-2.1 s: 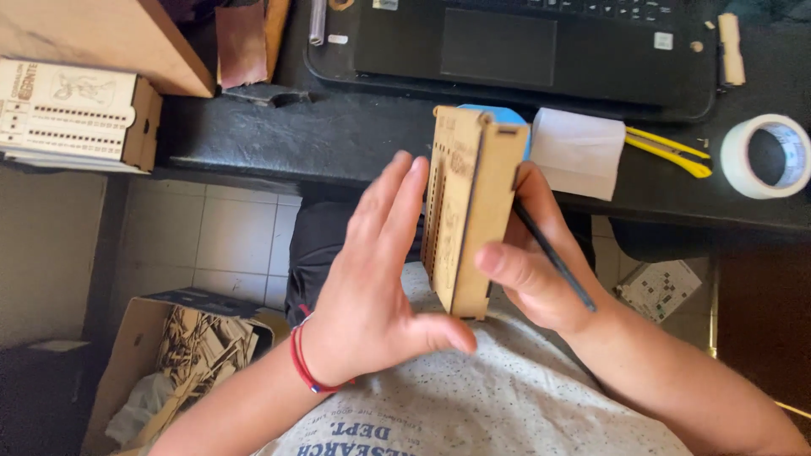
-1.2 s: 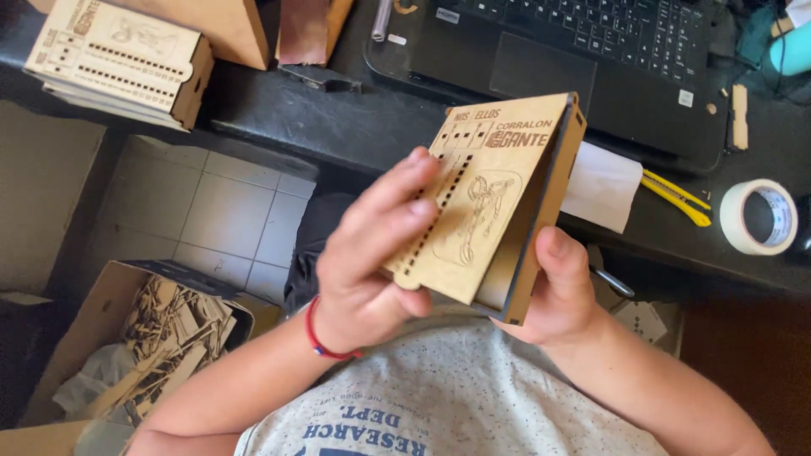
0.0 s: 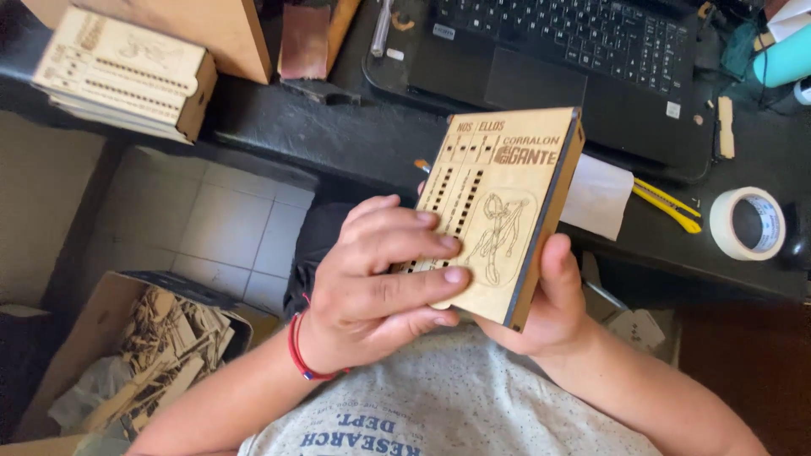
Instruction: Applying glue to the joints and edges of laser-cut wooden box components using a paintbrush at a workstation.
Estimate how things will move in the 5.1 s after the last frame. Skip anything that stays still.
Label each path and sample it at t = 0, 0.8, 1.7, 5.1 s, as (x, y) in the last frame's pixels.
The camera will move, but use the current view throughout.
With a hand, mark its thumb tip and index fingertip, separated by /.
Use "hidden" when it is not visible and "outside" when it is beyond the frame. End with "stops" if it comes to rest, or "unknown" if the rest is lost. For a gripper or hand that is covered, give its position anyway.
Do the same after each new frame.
engraved wooden box with hinged lid: (502, 213) (505, 210) (473, 176) outside
black-handled paintbrush: (596, 289) (549, 228) (573, 274) hidden
left hand: (455, 322)/(461, 276) (492, 334)/(452, 217) (484, 275)/(425, 140) outside
right hand: (562, 240)/(459, 183) (480, 269)/(527, 221) (518, 362)/(548, 312) unknown

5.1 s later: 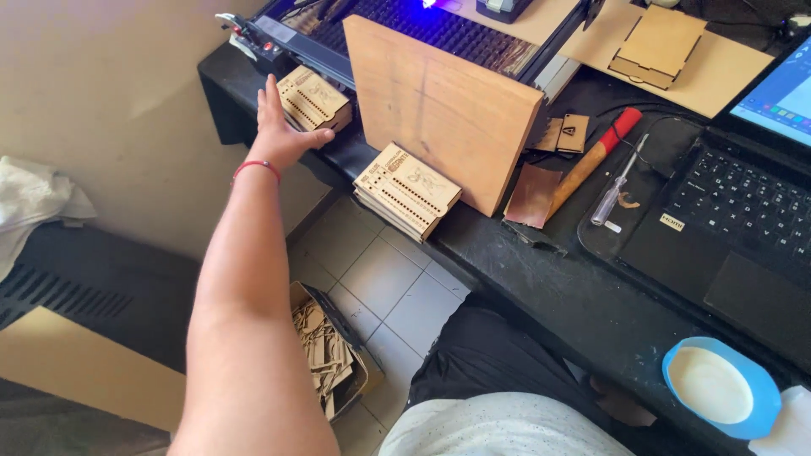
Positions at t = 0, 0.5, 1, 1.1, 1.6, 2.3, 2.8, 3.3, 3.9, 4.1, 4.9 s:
engraved wooden box with hinged lid: (312, 99) (309, 104) (370, 231) (442, 326) (546, 397) (552, 405) (593, 410) (608, 416) (616, 397) (612, 421) (620, 412)
black-handled paintbrush: hidden hidden hidden (690, 385) (675, 452) outside outside (537, 336) outside outside outside
left hand: (332, 137)/(270, 79) (319, 143)/(287, 90) (378, 325)/(336, 208) (421, 393)/(402, 280) outside/(511, 338) (474, 309)/(486, 304) outside/(569, 435) outside outside outside/(633, 350) (551, 370)/(567, 313)

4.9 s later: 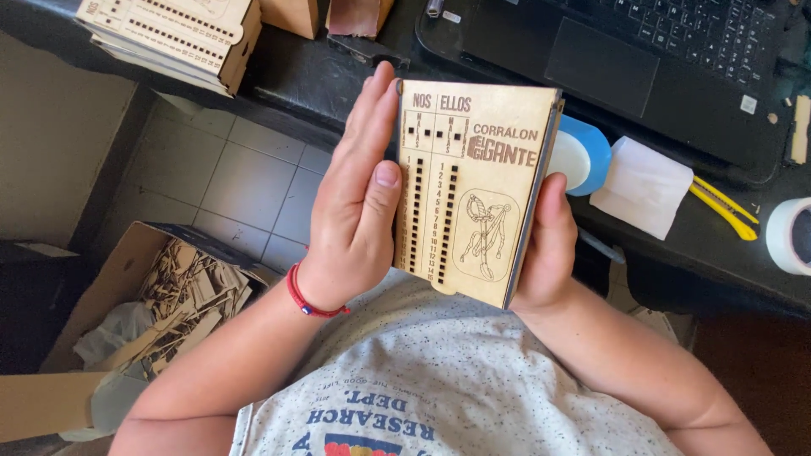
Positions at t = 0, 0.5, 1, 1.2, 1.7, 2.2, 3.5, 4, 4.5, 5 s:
engraved wooden box with hinged lid: (471, 193) (473, 183) (430, 195) (403, 187) (416, 215) (421, 212) (462, 201) (479, 195) (471, 190) (471, 204)
black-handled paintbrush: (593, 242) (554, 232) (511, 220) (546, 135) (743, 202) (676, 180) (696, 187) (710, 177) (707, 176) (701, 170)
left hand: (388, 166)/(392, 91) (388, 171)/(394, 95) (385, 163)/(433, 155) (406, 163)/(441, 188) (433, 188)/(452, 212) (426, 179)/(462, 201) (431, 161)/(471, 145) (452, 153)/(488, 137) (445, 148)/(489, 147) (441, 167)/(483, 183)
right hand: (554, 176)/(444, 130) (555, 159)/(458, 117) (469, 212)/(454, 170) (602, 228)/(530, 131) (659, 172)/(649, 159) (611, 171)/(614, 164) (636, 170)/(638, 171) (656, 156)/(649, 163) (647, 155)/(644, 164) (712, 163)/(695, 168)

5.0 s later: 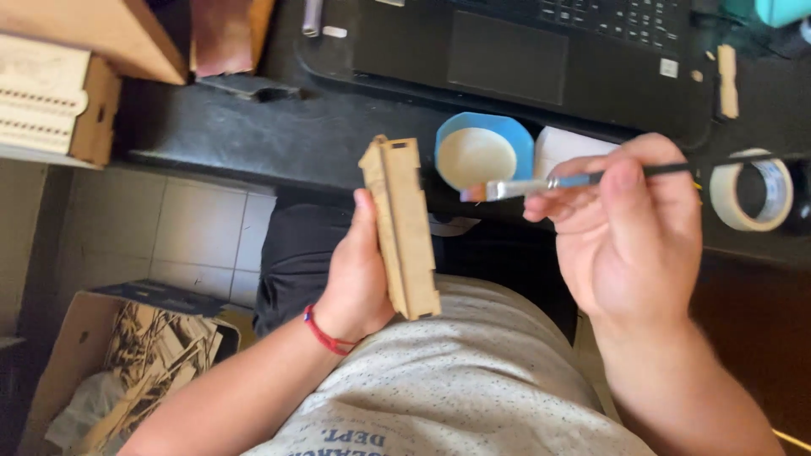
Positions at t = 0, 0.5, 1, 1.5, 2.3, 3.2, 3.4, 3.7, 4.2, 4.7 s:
engraved wooden box with hinged lid: (400, 228) (399, 228) (398, 223) (397, 219) (404, 236) (412, 262) (417, 268) (422, 278) (431, 293) (433, 294)
black-handled paintbrush: (608, 176) (488, 330) (511, 357) (545, 379) (563, 286) (565, 177) (575, 189) (590, 172) (590, 213) (597, 193)
left hand: (358, 197)/(411, 202) (352, 197)/(417, 192) (349, 193)/(405, 186) (349, 191)/(403, 178) (357, 198)/(429, 197) (369, 210)/(439, 203) (376, 211)/(445, 225) (384, 216)/(448, 236) (402, 227)/(457, 256) (404, 229)/(457, 260)
right hand: (616, 169)/(603, 172) (451, 333)/(464, 309) (470, 383)/(483, 354) (493, 396)/(492, 349) (521, 290)/(519, 266) (529, 181)/(547, 158) (587, 187)/(589, 165) (589, 171)/(597, 155) (601, 199)/(600, 183) (603, 187)/(603, 170)

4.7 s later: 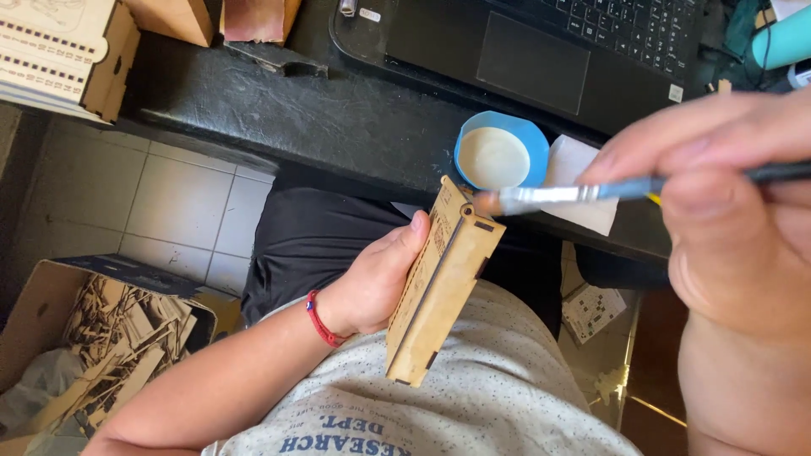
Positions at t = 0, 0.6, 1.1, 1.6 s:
engraved wooden box with hinged lid: (442, 284) (441, 270) (444, 266) (447, 262)
black-handled paintbrush: (646, 187) (539, 373) (619, 338) (617, 327)
left hand: (420, 217)/(467, 253) (415, 206)/(468, 235) (416, 205)/(468, 233) (416, 203)/(469, 227)
right hand: (656, 181)/(653, 166) (538, 397)/(541, 367) (577, 345)/(589, 314) (574, 349)/(581, 318)

